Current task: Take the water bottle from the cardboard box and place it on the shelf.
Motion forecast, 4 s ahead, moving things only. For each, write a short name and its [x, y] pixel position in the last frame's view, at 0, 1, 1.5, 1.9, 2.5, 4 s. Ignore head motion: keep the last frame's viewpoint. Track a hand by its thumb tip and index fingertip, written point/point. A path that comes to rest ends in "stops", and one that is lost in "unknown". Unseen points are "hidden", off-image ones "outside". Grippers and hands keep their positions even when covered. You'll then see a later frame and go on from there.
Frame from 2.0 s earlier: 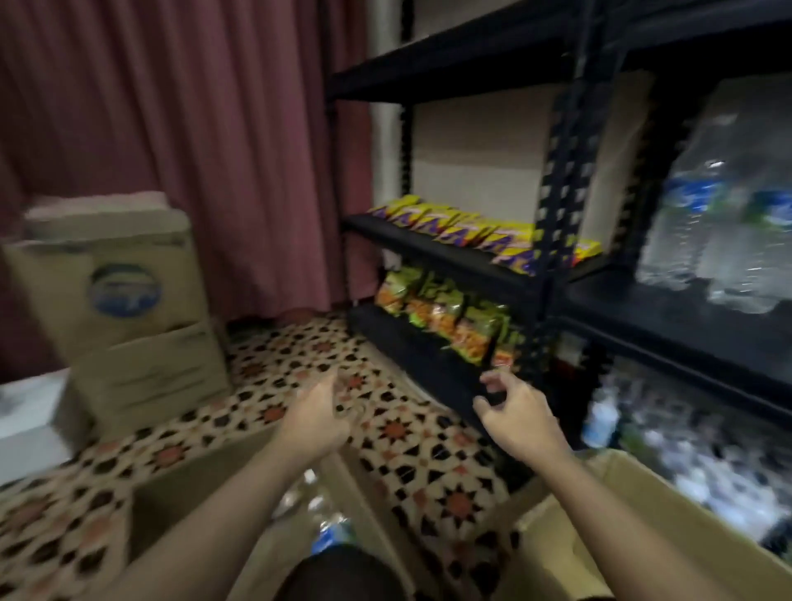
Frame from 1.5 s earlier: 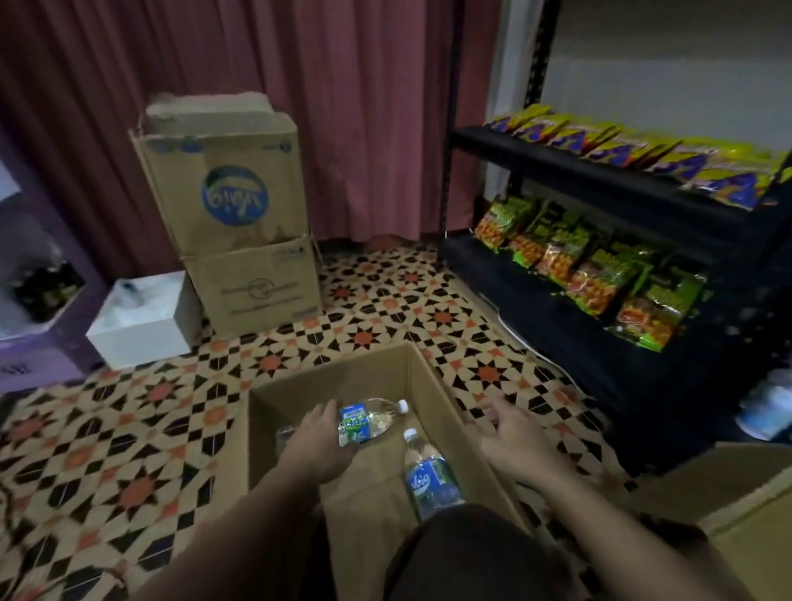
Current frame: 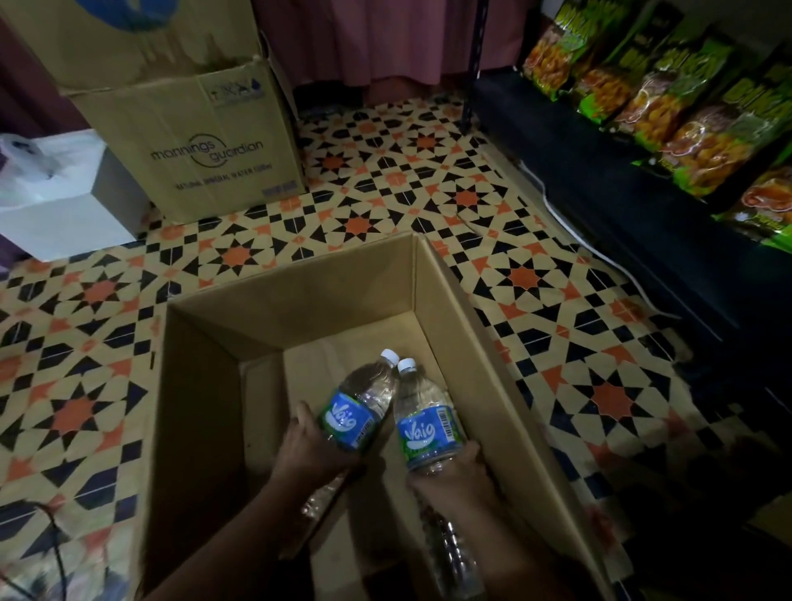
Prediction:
clear water bottle with blue label: [337, 444] [366, 451] hidden hidden hidden hidden
clear water bottle with blue label: [436, 465] [457, 437] outside hidden hidden hidden
left hand: [369, 465]/[316, 424] [402, 411]/[373, 402] unknown
right hand: [404, 479]/[454, 451] [422, 492]/[463, 454] outside unknown

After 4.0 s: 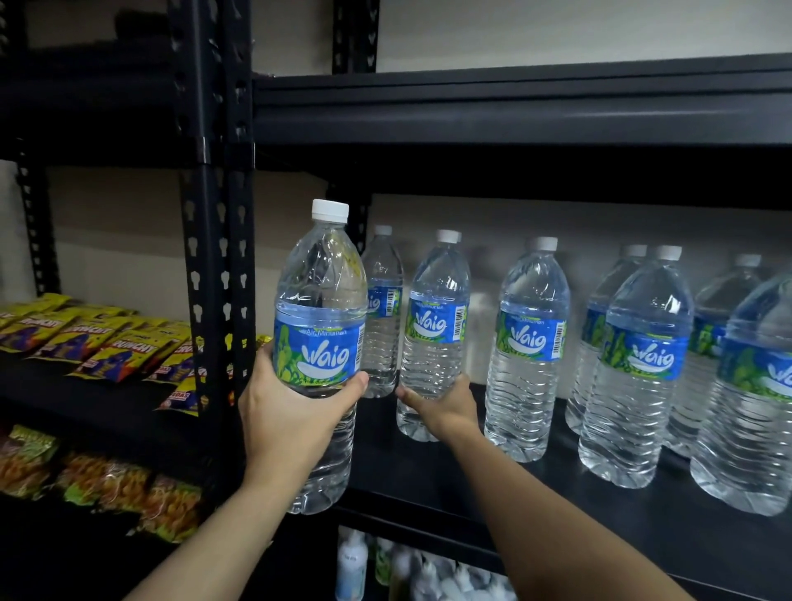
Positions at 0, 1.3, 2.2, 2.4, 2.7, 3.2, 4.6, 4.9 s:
clear water bottle with blue label: [318, 363] [358, 325] stops
left hand: [367, 379]/[304, 352] [387, 337]/[345, 318] [385, 398]/[337, 365] [381, 408]/[336, 366] [377, 405]/[337, 366] [376, 403]/[342, 371] [371, 447]/[349, 421] [400, 508]/[393, 492]
right hand: [396, 388]/[444, 380] [422, 448]/[447, 429] [422, 448]/[443, 434] [423, 447]/[445, 434] [423, 448]/[443, 440] [423, 447]/[444, 442] [439, 433]/[454, 451] [469, 553]/[466, 505]

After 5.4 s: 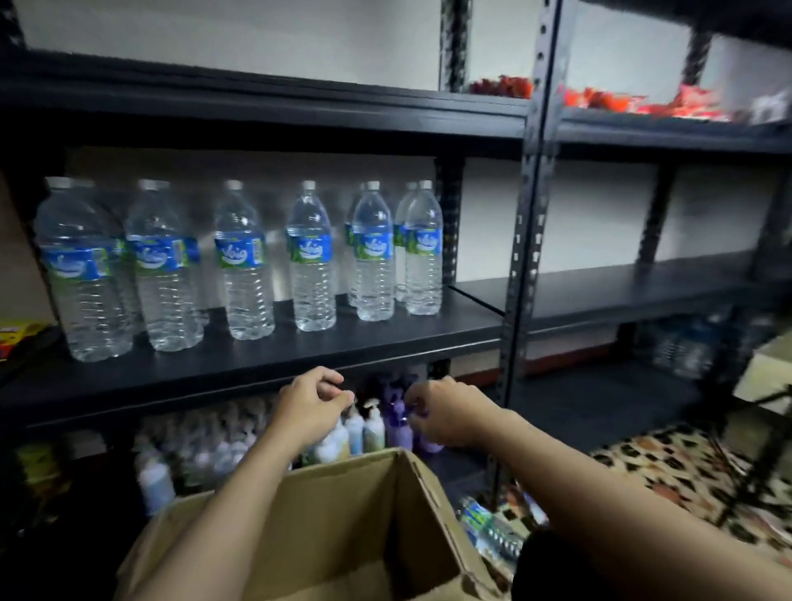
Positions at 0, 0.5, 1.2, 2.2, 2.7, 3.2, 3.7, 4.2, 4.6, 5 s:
clear water bottle with blue label: [490, 533] [490, 533] [502, 535] [490, 574] [488, 577] [495, 580] [521, 485] [479, 330] [399, 271] [372, 247]
clear water bottle with blue label: [532, 506] [532, 506] [553, 511] [558, 567] [557, 574] [557, 578] [587, 502] [532, 338] [453, 283] [441, 247]
left hand: [349, 392]/[345, 386] [529, 453]/[509, 431] [525, 522]/[472, 520] [508, 582]/[499, 585] [513, 559]/[492, 577] [518, 573]/[496, 580] [550, 491]/[512, 478] [516, 342]/[464, 323] [435, 278]/[385, 260] [405, 251]/[355, 236]
right hand: [409, 416]/[403, 405] [625, 458]/[621, 435] [555, 522]/[574, 507] outside/[584, 588] [537, 586]/[571, 595] [528, 578]/[568, 596] [564, 515]/[595, 502] [511, 370]/[543, 336] [431, 306]/[462, 272] [418, 263]/[447, 245]

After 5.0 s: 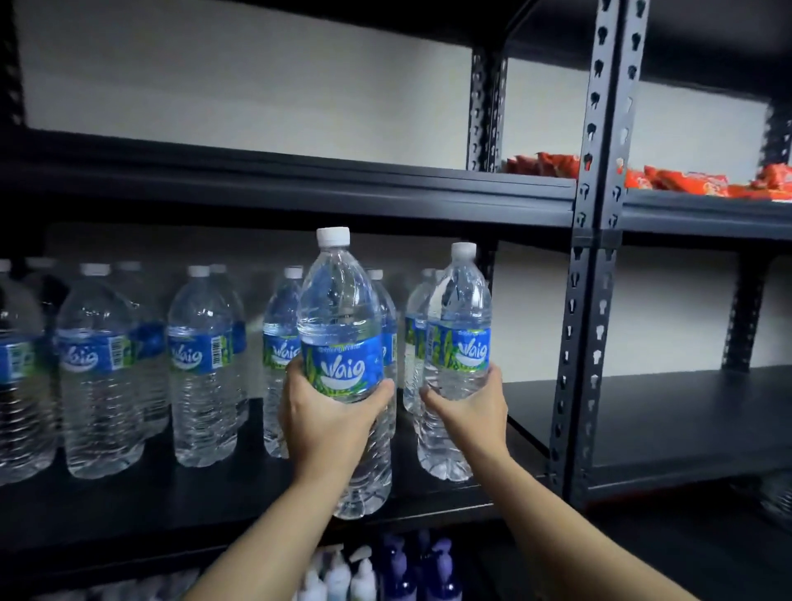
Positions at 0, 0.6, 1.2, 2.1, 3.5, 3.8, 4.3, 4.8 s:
clear water bottle with blue label: [344, 375] [348, 382] [363, 380] [377, 386] [380, 373] stops
left hand: [394, 383]/[326, 354] [390, 394]/[333, 367] [405, 391]/[348, 366] [422, 398]/[366, 375] [416, 464]/[374, 418] [414, 463]/[374, 418] [420, 465]/[371, 425] [460, 558]/[432, 519]
right hand: [419, 390]/[463, 364] [423, 407]/[464, 373] [423, 410]/[465, 375] [445, 466]/[451, 431] [442, 466]/[457, 436] [441, 466]/[458, 437] [446, 464]/[468, 443] outside/[587, 569]

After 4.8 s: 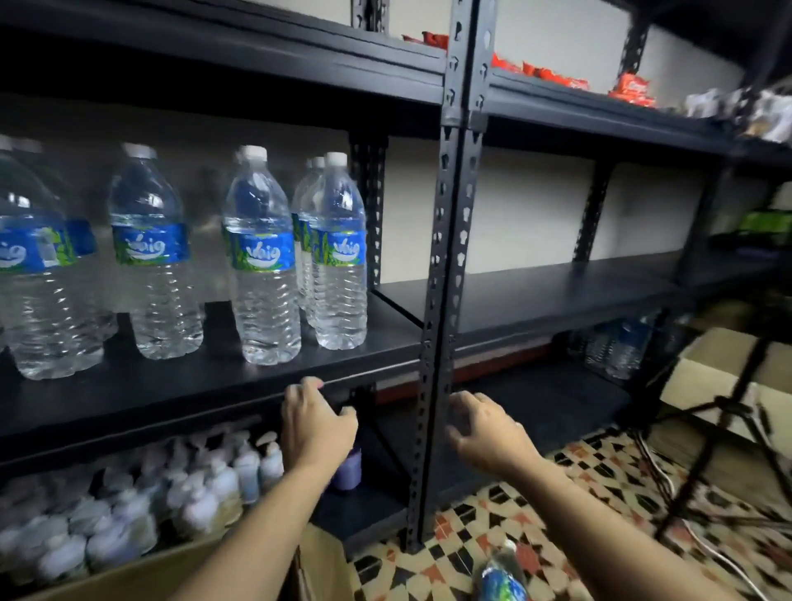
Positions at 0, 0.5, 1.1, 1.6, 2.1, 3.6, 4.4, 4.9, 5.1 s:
clear water bottle with blue label: [502, 580] [502, 580] outside outside outside [164, 568] outside outside outside
clear water bottle with blue label: hidden outside outside outside outside [416, 487] [1, 275] [110, 264] [111, 263]
left hand: [344, 408]/[320, 384] [490, 538]/[460, 507] outside/[488, 600] outside outside [268, 485]/[157, 445] outside [7, 294]/outside [7, 299]/outside
right hand: [444, 427]/[445, 400] [606, 583]/[612, 546] outside outside outside [356, 503]/[416, 447] outside/[111, 274] [94, 289]/[178, 270] [88, 301]/[177, 269]

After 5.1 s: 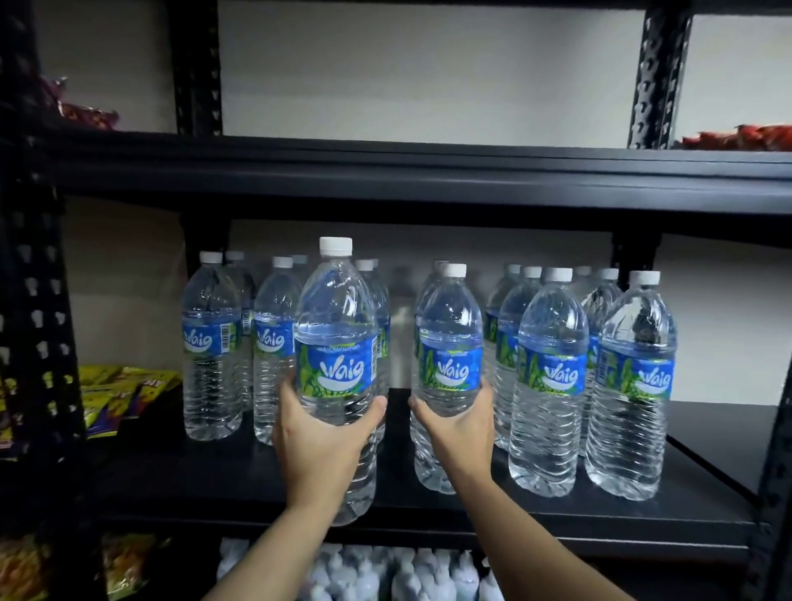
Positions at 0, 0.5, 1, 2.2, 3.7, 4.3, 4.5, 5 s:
clear water bottle with blue label: [337, 379] [351, 381] [361, 382] [361, 370] stops
left hand: [384, 400]/[315, 372] [392, 401]/[325, 370] [401, 404]/[337, 373] [393, 435]/[348, 403] [390, 461]/[351, 418] [390, 471]/[324, 426] [371, 495]/[323, 458] outside
right hand: [411, 399]/[468, 374] [404, 410]/[467, 375] [420, 489]/[455, 453] [419, 485]/[451, 452] [423, 478]/[451, 444] [422, 492]/[449, 446] [436, 491]/[470, 470] outside

